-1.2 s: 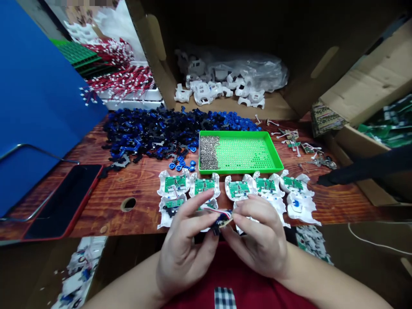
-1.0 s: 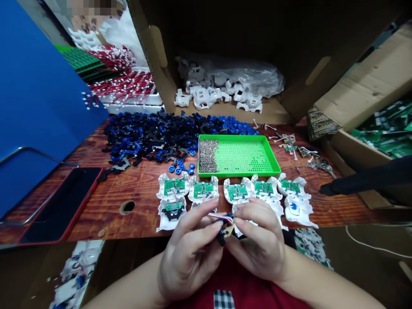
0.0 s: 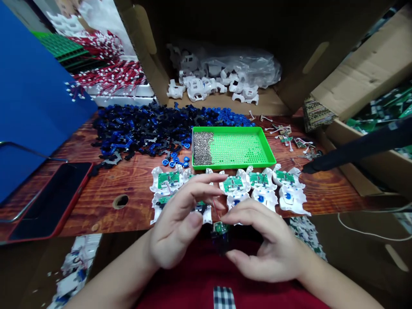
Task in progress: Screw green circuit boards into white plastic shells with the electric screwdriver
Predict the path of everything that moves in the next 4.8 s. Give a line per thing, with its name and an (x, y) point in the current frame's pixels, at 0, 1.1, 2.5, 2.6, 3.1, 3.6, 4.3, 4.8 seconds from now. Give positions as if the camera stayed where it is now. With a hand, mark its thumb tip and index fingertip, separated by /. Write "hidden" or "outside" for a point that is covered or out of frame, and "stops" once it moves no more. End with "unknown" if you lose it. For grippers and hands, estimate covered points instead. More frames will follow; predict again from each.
small green circuit board with black bracket: (221, 234) (241, 201) (225, 215) (225, 221) (239, 225) (246, 226) (233, 219) (233, 220)
white plastic shell with green board: (236, 191) (237, 193) (227, 202) (228, 204) (238, 210) (244, 211) (232, 207) (232, 206)
left hand: (205, 208)/(225, 195) (242, 217)/(247, 226) (238, 218)/(232, 192) (238, 223)/(233, 197) (245, 231)/(240, 201) (244, 233)/(249, 210) (235, 225)/(238, 209) (237, 222)/(234, 201)
right hand: (234, 255)/(225, 221) (250, 211)/(243, 201) (250, 237)/(235, 217) (255, 243)/(243, 226) (250, 228)/(246, 216) (251, 229)/(246, 207) (243, 228)/(242, 216) (249, 233)/(250, 223)

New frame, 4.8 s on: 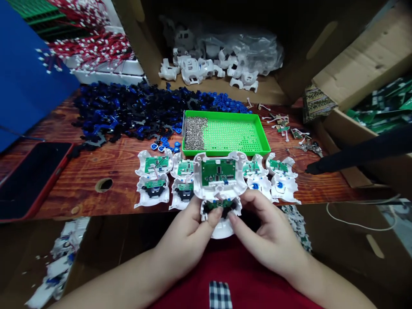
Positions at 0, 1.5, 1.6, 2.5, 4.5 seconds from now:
small green circuit board with black bracket: (221, 206) (218, 190) stops
white plastic shell with green board: (220, 191) (219, 180) (216, 181) stops
left hand: (223, 207)/(222, 186) (177, 204)/(180, 180) (180, 203)/(182, 179) (109, 193)/(112, 177) (128, 145)/(131, 136)
right hand: (235, 218)/(237, 208) (230, 194)/(228, 191) (226, 191)/(225, 189) (222, 98)/(226, 96) (249, 103)/(254, 100)

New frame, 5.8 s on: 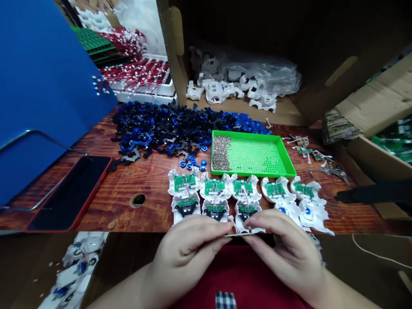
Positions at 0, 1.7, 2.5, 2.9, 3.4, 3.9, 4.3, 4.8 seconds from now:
small green circuit board with wire: (239, 233) hidden (252, 224) (245, 217) (247, 216) (247, 214) (249, 211) (251, 212)
black plastic bracket: hidden (171, 199) (240, 227) (241, 221) (245, 220) (245, 219) (248, 220) (251, 224)
left hand: (222, 241)/(236, 233) (171, 200)/(179, 187) (247, 241)/(253, 246) (246, 228)/(247, 236) (247, 226)/(253, 216) (245, 220)/(246, 213) (248, 217)/(244, 214) (247, 217)/(249, 217)

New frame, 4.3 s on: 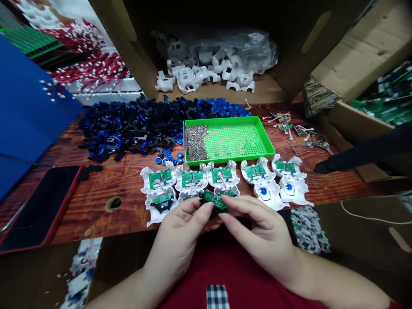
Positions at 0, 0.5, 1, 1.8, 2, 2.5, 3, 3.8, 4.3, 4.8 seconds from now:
small green circuit board with wire: (214, 200) (214, 201) (216, 201) (261, 191) (276, 166) (267, 168) (271, 190) (272, 189) (283, 197) (266, 206)
black plastic bracket: (213, 209) (213, 213) (216, 215) (261, 200) (276, 175) (268, 175) (273, 197) (274, 197) (285, 206) (267, 216)
white plastic shell with green board: (259, 182) (259, 182) (259, 182) (259, 182) (259, 182) (259, 182) (259, 182) (259, 182) (265, 187) (252, 192)
left hand: (214, 206)/(211, 203) (213, 206)/(214, 206) (216, 209)/(214, 204) (268, 203)/(262, 192) (278, 215)/(260, 187) (275, 213)/(256, 191) (270, 206)/(253, 191) (276, 205)/(257, 185) (293, 223)/(276, 190) (268, 217)/(253, 191)
right hand: (228, 221)/(223, 200) (228, 225)/(221, 198) (232, 229)/(226, 203) (274, 212)/(270, 189) (284, 185)/(282, 165) (280, 182)/(273, 166) (284, 200)/(272, 187) (288, 199)/(276, 186) (298, 215)/(287, 194) (282, 224)/(270, 202)

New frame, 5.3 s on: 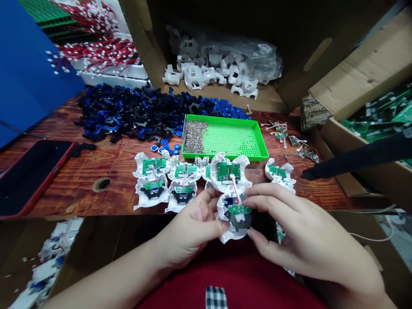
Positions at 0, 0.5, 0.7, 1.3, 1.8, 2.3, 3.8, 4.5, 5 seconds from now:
small green circuit board with wire: (239, 210) (236, 204) (226, 206) (216, 205) (219, 203) (221, 203) (230, 201) (246, 186) (248, 190)
black plastic bracket: (240, 221) (238, 215) (228, 217) (220, 215) (220, 212) (221, 209) (229, 207) (248, 193) (249, 197)
white plastic shell with green board: (230, 192) (224, 194) (220, 194) (219, 191) (220, 188) (223, 190) (233, 189) (247, 179) (248, 183)
left hand: (236, 228)/(233, 191) (227, 225)/(227, 181) (225, 226)/(222, 181) (217, 213)/(218, 185) (214, 205)/(216, 183) (215, 209)/(218, 187) (234, 203)/(233, 186) (261, 188)/(254, 183) unknown
right hand: (259, 229)/(246, 207) (252, 229)/(239, 201) (244, 227)/(230, 202) (235, 227)/(220, 208) (249, 212)/(247, 192) (235, 211)/(231, 202) (242, 209)/(239, 193) (278, 203)/(272, 191) (277, 211)/(273, 201)

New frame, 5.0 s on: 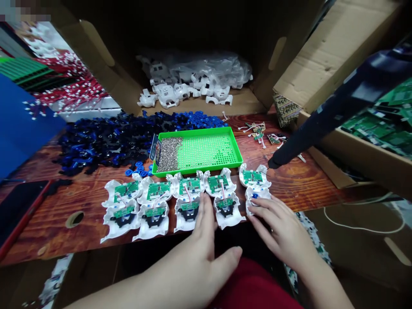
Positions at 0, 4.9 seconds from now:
right hand: (256, 221)/(250, 211) (184, 230)/(170, 224)

